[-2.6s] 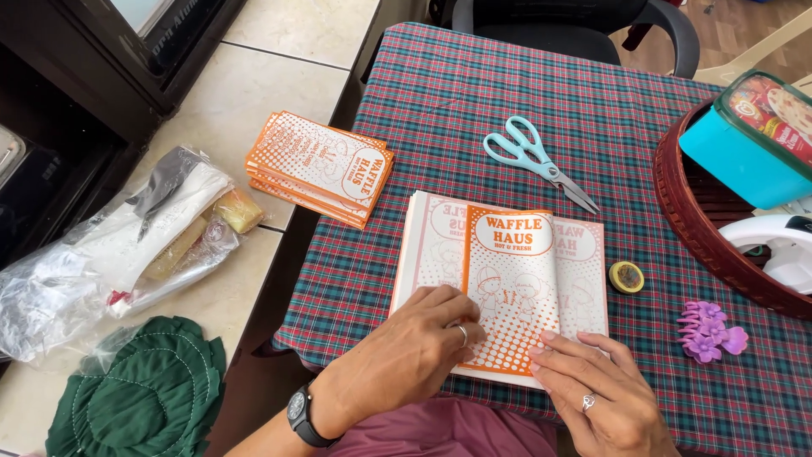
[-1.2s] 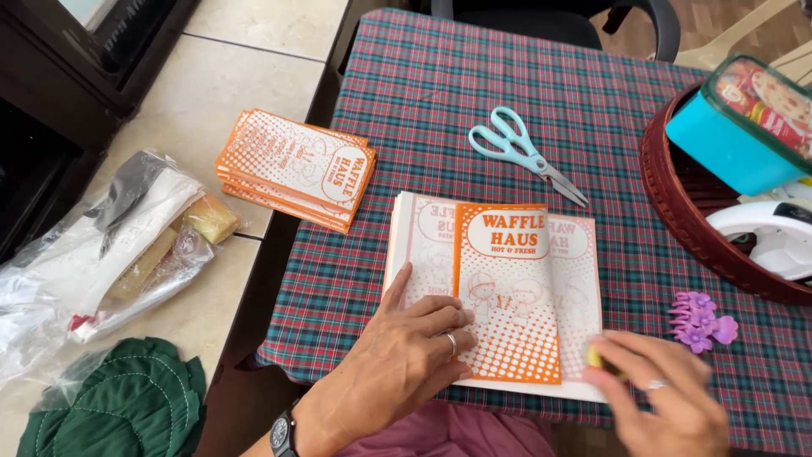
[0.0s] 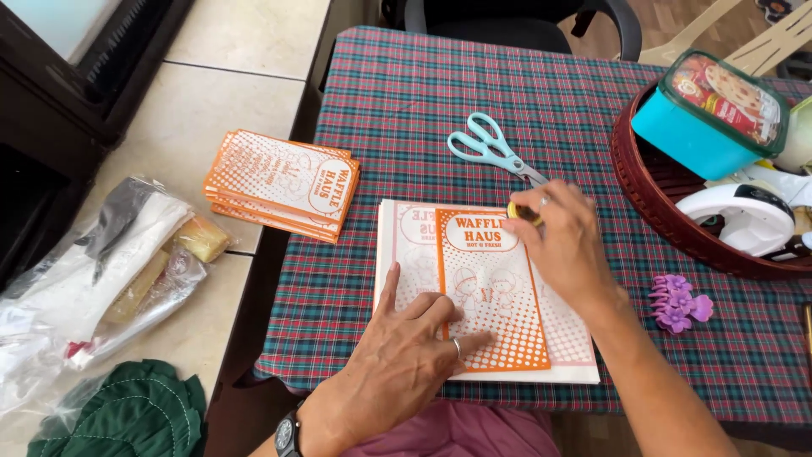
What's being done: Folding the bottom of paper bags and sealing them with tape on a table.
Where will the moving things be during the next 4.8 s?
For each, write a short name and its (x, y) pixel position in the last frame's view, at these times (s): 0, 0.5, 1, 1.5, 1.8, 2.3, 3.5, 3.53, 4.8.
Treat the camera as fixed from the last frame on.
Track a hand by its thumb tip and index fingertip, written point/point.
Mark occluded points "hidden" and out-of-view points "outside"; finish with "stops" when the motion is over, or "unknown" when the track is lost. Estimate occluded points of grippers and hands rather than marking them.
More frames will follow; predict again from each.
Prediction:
small round yellow tape roll: (523, 213) (564, 351) (558, 350) (543, 262) (519, 252) (616, 365) (629, 322) stops
folded orange Waffle Haus paper bag: (491, 289) (488, 288) (490, 287) (499, 293) (502, 299) (510, 303) (285, 179) stops
left hand: (461, 361)/(491, 334) (461, 365)/(472, 290) (463, 352)/(500, 333) (454, 362)/(508, 362) (463, 360)/(468, 306) (457, 364)/(468, 358) (218, 175)/(202, 158) (233, 176)/(218, 160) (409, 381)/(389, 359)
right hand: (504, 227)/(514, 203) (550, 365)/(556, 340) (546, 356)/(554, 340) (525, 277)/(533, 256) (503, 267)/(509, 249) (596, 369)/(605, 346) (611, 317)/(643, 293) (614, 317)/(643, 294) (577, 381)/(607, 320)

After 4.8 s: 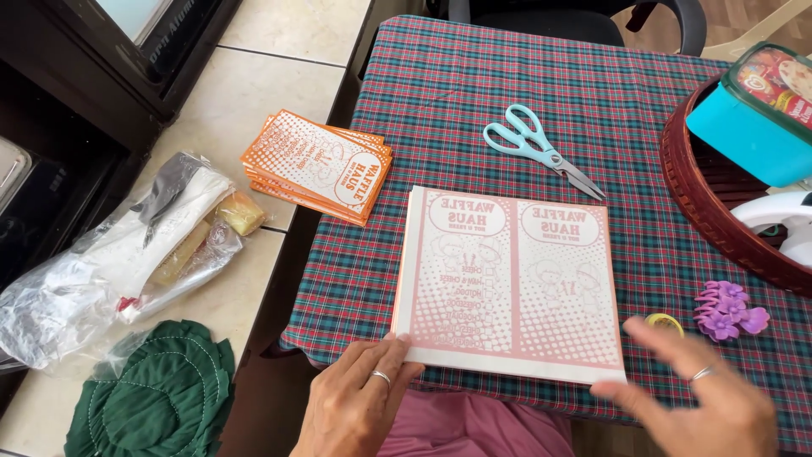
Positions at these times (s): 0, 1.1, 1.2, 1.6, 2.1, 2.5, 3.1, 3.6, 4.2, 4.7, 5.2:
left hand: (423, 363)/(405, 339) (423, 372)/(399, 326) (426, 373)/(404, 333) (422, 362)/(409, 343) (418, 363)/(409, 341) (418, 362)/(409, 339) (418, 355)/(408, 347) (418, 342)/(409, 342) (417, 343)/(406, 342) (419, 347)/(408, 342) (419, 350)/(406, 343)
right hand: (598, 383)/(635, 322) (615, 373)/(624, 310) (614, 400)/(628, 336) (607, 380)/(616, 350) (606, 381)/(613, 348) (603, 382)/(612, 352) (607, 374)/(611, 351) (603, 377)/(609, 351) (501, 370)/(503, 351) stops

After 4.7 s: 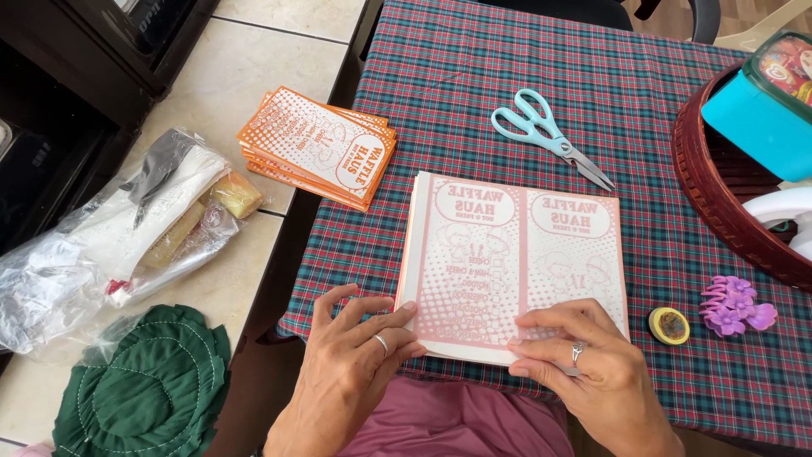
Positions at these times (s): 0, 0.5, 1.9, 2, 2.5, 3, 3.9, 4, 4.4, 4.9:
left hand: (424, 342)/(413, 336) (424, 344)/(411, 337) (425, 346)/(414, 335) (419, 340)/(414, 337) (419, 349)/(411, 337) (420, 352)/(405, 342) (412, 356)/(394, 341) (411, 354)/(396, 341) (414, 356)/(386, 327) (423, 355)/(408, 344)
right hand: (511, 368)/(510, 349) (512, 364)/(513, 349) (511, 350)/(513, 343) (511, 347)/(512, 343) (506, 354)/(508, 350) (506, 353)/(509, 346) (507, 355)/(508, 346) (506, 354)/(508, 345) (507, 357)/(506, 349) (510, 351)/(512, 345)

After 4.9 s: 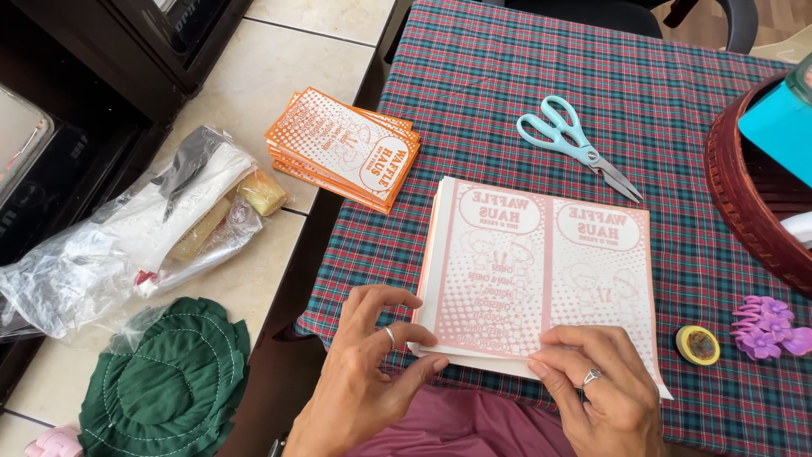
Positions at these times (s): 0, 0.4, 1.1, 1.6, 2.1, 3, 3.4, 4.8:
left hand: (446, 358)/(432, 346) (445, 341)/(430, 337) (446, 329)/(420, 342) (447, 327)/(420, 342) (457, 360)/(462, 357) (490, 383)/(537, 353) (494, 377)/(546, 351) (476, 367)/(545, 353)
right hand: (535, 359)/(537, 353) (535, 354)/(540, 358) (535, 354)/(543, 356) (533, 353)/(540, 353) (532, 353)/(543, 355) (565, 362)/(573, 360) (568, 365)/(588, 366) (697, 366)/(696, 356)

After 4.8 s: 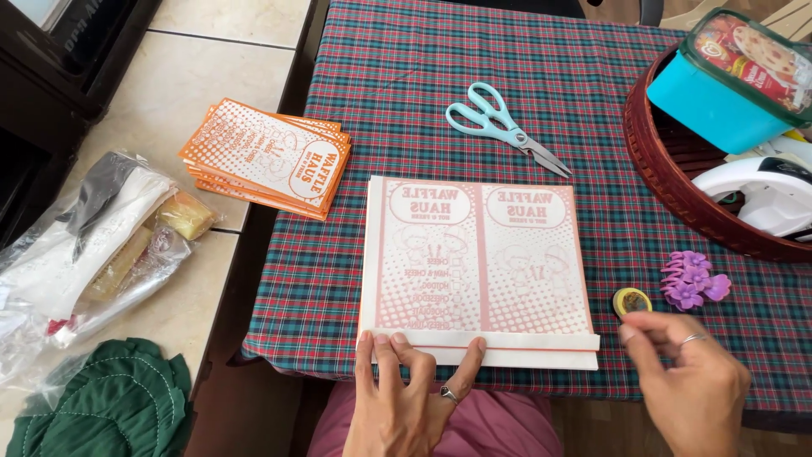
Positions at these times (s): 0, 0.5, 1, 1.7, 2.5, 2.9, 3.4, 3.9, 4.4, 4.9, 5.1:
small round yellow tape roll: (632, 303) (573, 351) (549, 354) (557, 349) (480, 357) (597, 364) (474, 351) (425, 343) (376, 331) (353, 329) (342, 328)
left hand: (421, 363)/(483, 340) (429, 372)/(482, 339) (435, 377)/(479, 343) (423, 373)/(463, 343) (419, 390)/(448, 345) (416, 389)/(450, 345) (432, 411)/(440, 334) (452, 390)/(444, 342) (391, 351)/(383, 329) (337, 337)/(341, 323) (354, 344)/(340, 337)
right hand: (631, 328)/(630, 319) (557, 373)/(571, 348) (535, 374)/(546, 355) (541, 366)/(553, 350) (476, 380)/(480, 356) (586, 387)/(595, 349) (466, 380)/(484, 320) (433, 383)/(458, 337) (469, 358)/(466, 352) stops

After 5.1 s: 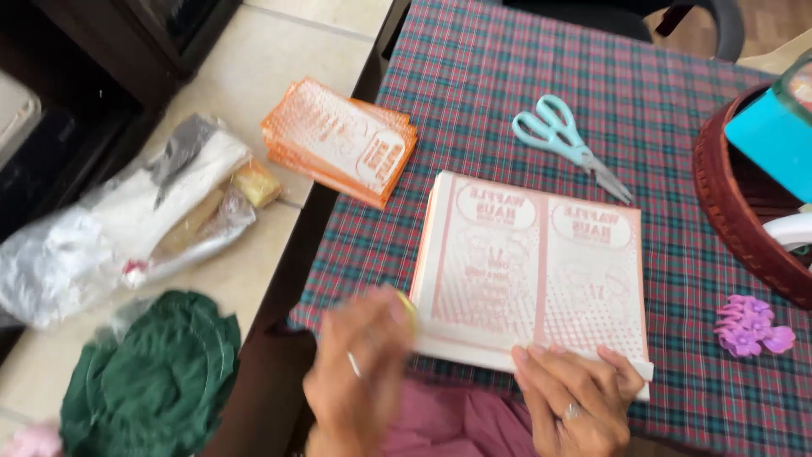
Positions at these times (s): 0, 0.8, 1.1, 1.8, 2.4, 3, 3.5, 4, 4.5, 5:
small round yellow tape roll: (405, 312) (384, 290) (375, 286) stops
unfolded Waffle Haus paper sheet: (539, 272) (539, 273) (539, 277) (539, 286) (574, 266) (528, 287) (526, 270) (526, 263) (523, 258) (521, 255)
left hand: (414, 330)/(405, 320) (400, 314)/(411, 300) (439, 340)/(425, 349) (451, 343)/(456, 306) (436, 297)/(426, 235) (454, 356)/(479, 332) (509, 354)/(514, 337) (554, 388)/(523, 359) (592, 357)/(563, 356) (584, 350)/(557, 347)
right hand: (521, 361)/(515, 355) (513, 374)/(514, 352) (513, 372)/(510, 352) (544, 351)/(535, 351) (653, 330)/(680, 346) (602, 342)/(598, 333) (616, 375)/(614, 368) (603, 378)/(604, 373) (621, 376)/(619, 357) (609, 371)/(610, 370)

